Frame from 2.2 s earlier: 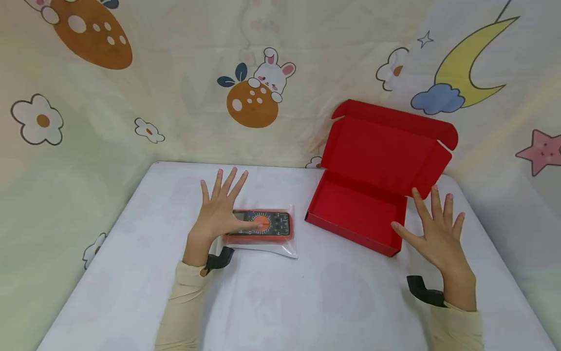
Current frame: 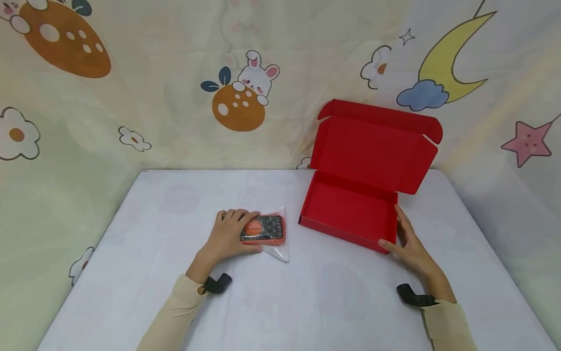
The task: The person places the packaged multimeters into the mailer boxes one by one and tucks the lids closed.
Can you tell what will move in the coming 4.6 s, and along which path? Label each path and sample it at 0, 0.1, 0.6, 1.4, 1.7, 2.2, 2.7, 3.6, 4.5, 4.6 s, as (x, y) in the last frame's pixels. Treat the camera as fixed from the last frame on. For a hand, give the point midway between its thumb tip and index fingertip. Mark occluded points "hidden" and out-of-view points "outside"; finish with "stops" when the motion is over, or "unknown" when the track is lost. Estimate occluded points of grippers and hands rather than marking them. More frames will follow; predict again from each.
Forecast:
orange multimeter in plastic bag: (252, 230) (253, 231) (251, 224) (263, 209) (274, 204) (292, 207) (300, 205) (319, 203) (334, 202) (338, 204)
left hand: (261, 231) (262, 232) (258, 226) (270, 210) (281, 205) (300, 209) (308, 206) (326, 203) (343, 205) (346, 206)

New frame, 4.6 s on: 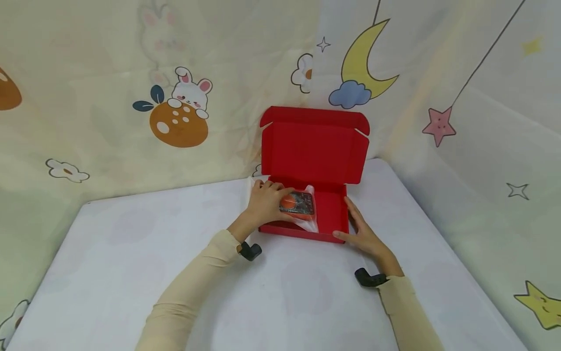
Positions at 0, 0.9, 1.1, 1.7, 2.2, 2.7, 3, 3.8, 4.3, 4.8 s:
orange multimeter in plastic bag: (288, 204) (303, 208) (307, 208) (310, 208) (310, 206) (311, 208) (310, 207) (303, 209) stops
left hand: (297, 205) (313, 211) (316, 211) (320, 210) (319, 209) (320, 210) (321, 209) (284, 176) (272, 172) (274, 173)
right hand: (342, 216) (342, 216) (342, 215) (342, 216) (341, 216) (342, 216) (342, 216) (355, 199) (357, 169) (351, 173)

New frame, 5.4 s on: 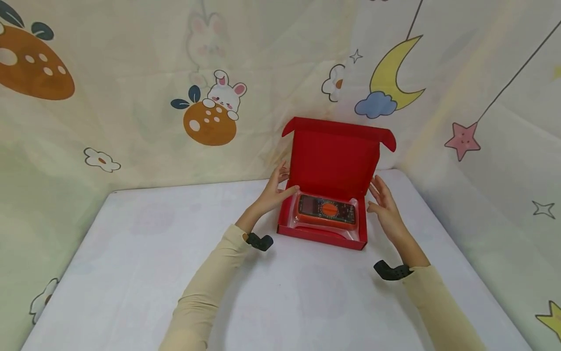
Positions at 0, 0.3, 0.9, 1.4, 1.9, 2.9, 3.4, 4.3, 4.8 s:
red cardboard mailer box: (329, 191) (328, 193) (327, 200) (326, 208) (324, 211) stops
left hand: (293, 174) (291, 178) (291, 189) (284, 193) (277, 202) (286, 197) (285, 207) (284, 222) (283, 229)
right hand: (374, 189) (375, 192) (376, 204) (376, 211) (379, 212) (380, 217) (378, 227) (374, 239) (370, 248)

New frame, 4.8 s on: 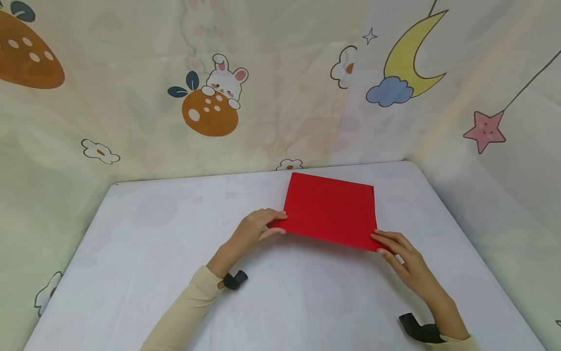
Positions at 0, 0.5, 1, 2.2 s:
right hand: (380, 248) (375, 255) (374, 257) (372, 248)

